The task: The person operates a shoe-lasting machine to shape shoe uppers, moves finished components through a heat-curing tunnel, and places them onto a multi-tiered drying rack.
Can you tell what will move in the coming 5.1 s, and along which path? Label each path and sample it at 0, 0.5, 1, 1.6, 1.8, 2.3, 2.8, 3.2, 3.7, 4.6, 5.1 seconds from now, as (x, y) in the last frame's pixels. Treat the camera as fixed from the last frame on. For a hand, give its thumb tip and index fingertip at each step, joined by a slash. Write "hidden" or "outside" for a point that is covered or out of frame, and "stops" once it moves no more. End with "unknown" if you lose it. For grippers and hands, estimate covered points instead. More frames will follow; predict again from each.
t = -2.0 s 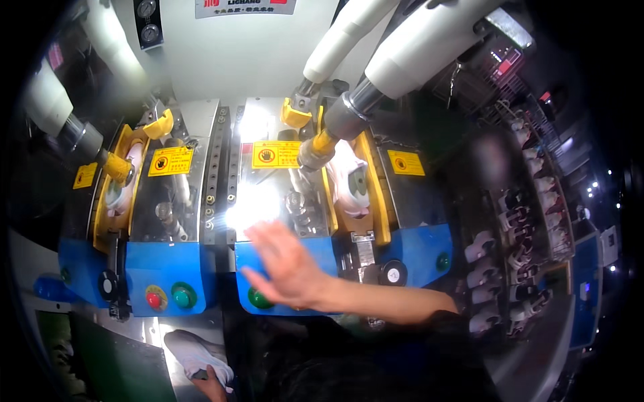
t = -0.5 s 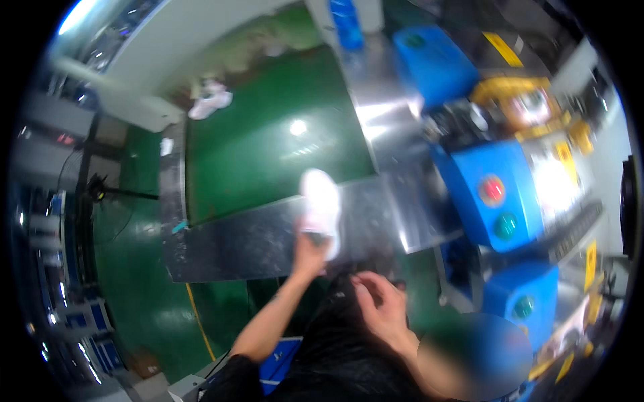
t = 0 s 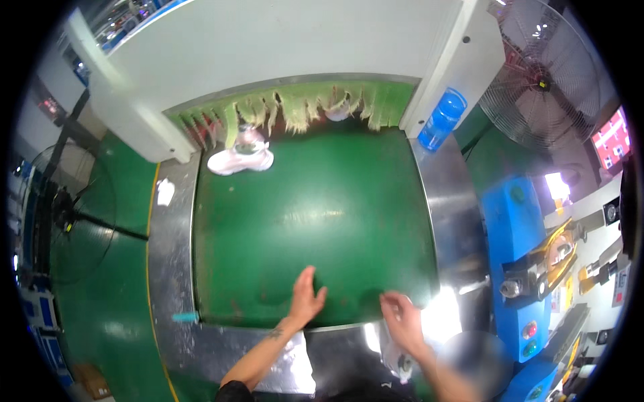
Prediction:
pale pink sneaker: (560, 252) (560, 252) (560, 252) (560, 252) (560, 252) (557, 259) (557, 232) (400, 256) (380, 319) stops
pale pink sneaker: (339, 109) (350, 106) (364, 147) (415, 375) (467, 384) (523, 348) (532, 330) (545, 258) (567, 259) (567, 259) (547, 256)
left hand: (325, 289)/(312, 269) (273, 268)/(267, 253) (276, 264)/(268, 251) outside/(426, 342) outside/(476, 360) (549, 255)/(549, 239) (553, 220)/(542, 208) (398, 277)/(381, 263) (445, 334)/(444, 302) (467, 303)/(468, 282) (477, 309)/(473, 287)
right hand: (385, 304)/(388, 296) (344, 95)/(352, 92) (384, 150)/(388, 148) outside/(442, 384) outside/(477, 385) (509, 397)/(513, 375) (533, 356)/(530, 347) (559, 247)/(555, 252) (543, 262)/(554, 249) (547, 261)/(558, 258) (543, 252)/(556, 257)

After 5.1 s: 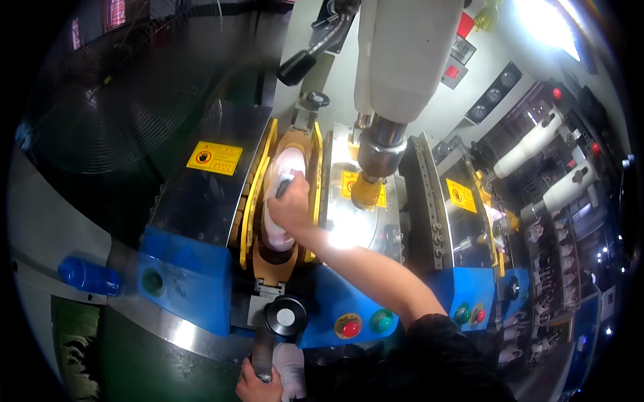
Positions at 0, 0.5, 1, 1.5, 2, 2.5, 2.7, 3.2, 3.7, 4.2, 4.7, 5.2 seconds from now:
pale pink sneaker: (289, 370) (289, 370) (289, 370) (289, 370) (289, 370) (308, 385) outside outside outside outside outside hidden
left hand: (276, 370)/(249, 360) (274, 367)/(249, 357) (275, 367)/(247, 356) (264, 366)/(243, 356) (284, 394)/(258, 388) outside outside outside outside unknown
right hand: (276, 199)/(302, 171) (268, 206)/(296, 173) (240, 340)/(220, 326) (280, 331)/(265, 325) (378, 346)/(369, 326) outside/(349, 375) outside outside outside unknown

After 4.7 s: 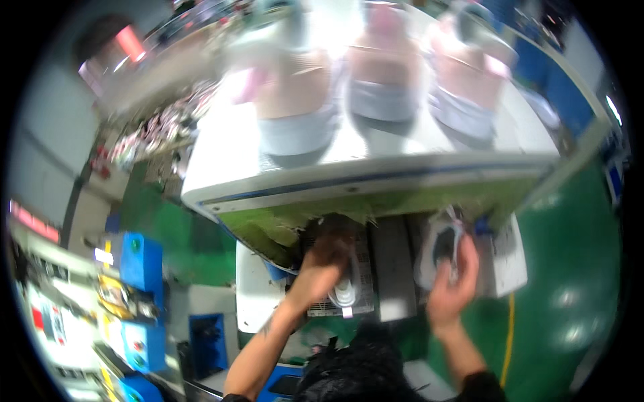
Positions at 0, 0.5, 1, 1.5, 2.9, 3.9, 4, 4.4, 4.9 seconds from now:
pale pink sneaker: hidden hidden hidden hidden (176, 268) (306, 397) outside (319, 386) outside
pale pink sneaker: outside outside outside outside (257, 215) (152, 249) (148, 250) (134, 239) (134, 239)
left hand: (345, 255)/(349, 240) outside/(257, 398) outside outside (154, 248)/(142, 258) (296, 401)/(305, 401) (306, 400)/(314, 400) outside outside
right hand: (447, 263)/(465, 243) (250, 367)/(247, 364) outside outside (249, 205)/(258, 198) (148, 250)/(145, 233) (143, 252)/(139, 235) (143, 332)/(119, 311) outside

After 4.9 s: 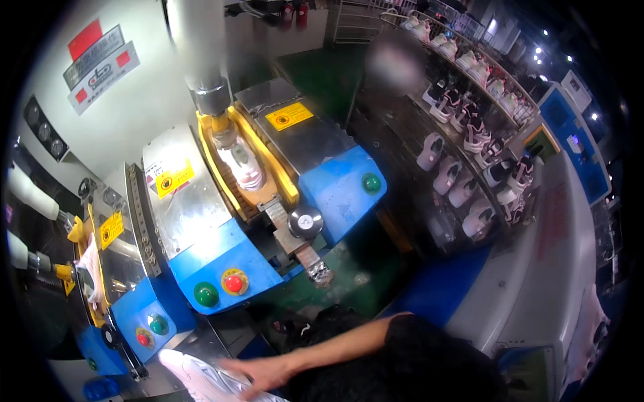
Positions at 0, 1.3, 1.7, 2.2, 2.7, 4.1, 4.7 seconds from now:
pale pink sneaker: (211, 380) (334, 296) (373, 250) (394, 258) (389, 293) (376, 299) (370, 295)
pale pink sneaker: (463, 191) (463, 191) (463, 191) (463, 191) (462, 195) (465, 207) (465, 207)
left hand: (243, 389)/(236, 379) (322, 385)/(321, 349) (432, 389)/(423, 371) (461, 310)/(467, 301) (459, 207)/(454, 185) (461, 222)/(459, 202) (461, 223)/(462, 200)
right hand: (242, 399)/(220, 374) (319, 374)/(342, 348) (339, 323)/(337, 295) (394, 257)/(399, 259) (387, 292)/(389, 299) (374, 295)/(374, 299) (368, 293)/(368, 297)

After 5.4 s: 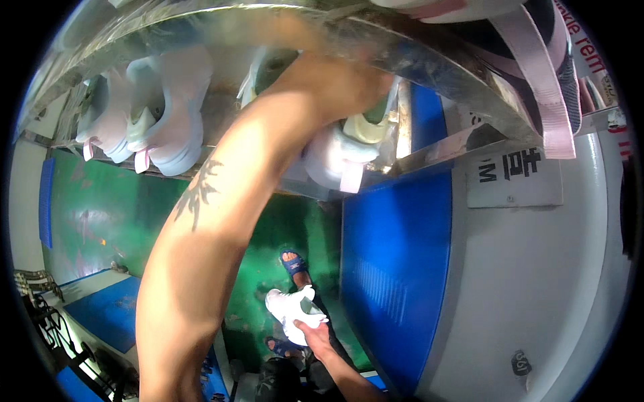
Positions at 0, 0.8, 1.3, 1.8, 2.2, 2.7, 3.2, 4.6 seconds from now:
pale pink sneaker: (297, 314) (296, 312) (296, 313) (306, 315) (278, 305) (302, 304) (218, 190) hidden
pale pink sneaker: (350, 141) (372, 187) (376, 195) (399, 150) (376, 129) (358, 102) (358, 102) hidden
left hand: (363, 87)/(365, 76) (401, 121)/(392, 117) (399, 139)/(399, 137) (407, 81)/(402, 60) (408, 187)/(376, 112) (321, 314)/(307, 294) (290, 384)/(285, 375) outside
right hand: (295, 321)/(302, 313) (295, 320)/(302, 312) (295, 320)/(301, 313) (297, 320)/(309, 312) (296, 318)/(312, 308) (313, 318)/(321, 302) (212, 220)/(231, 183) (291, 395)/(285, 386)

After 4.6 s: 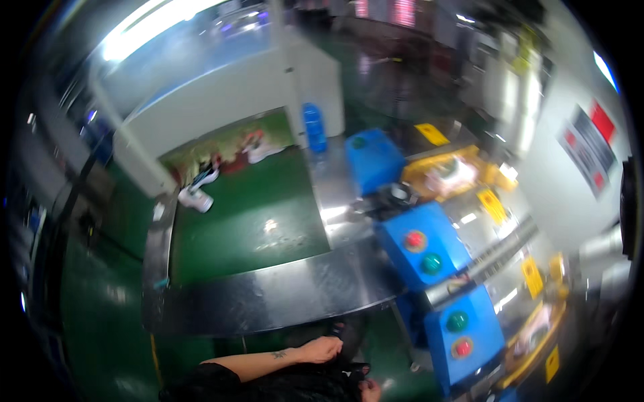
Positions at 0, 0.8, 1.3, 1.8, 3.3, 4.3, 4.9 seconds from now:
pale pink sneaker: (450, 178) (450, 178) (450, 178) (450, 178) (380, 162) (325, 231) (332, 324)
pale pink sneaker: (262, 151) (262, 151) (277, 160) (242, 213) (471, 192) (468, 174) (468, 174)
left hand: (340, 348)/(336, 351) (225, 254)/(219, 249) (225, 247)/(220, 240) (232, 223)/(255, 229) (333, 159)/(340, 162) (299, 238)/(302, 234) (304, 317)/(324, 278)
right hand: (360, 381)/(365, 378) (275, 171)/(261, 158) (293, 162)/(294, 156) (259, 238)/(248, 218) (482, 185)/(479, 188) (442, 273)/(469, 244) (350, 318)/(325, 314)

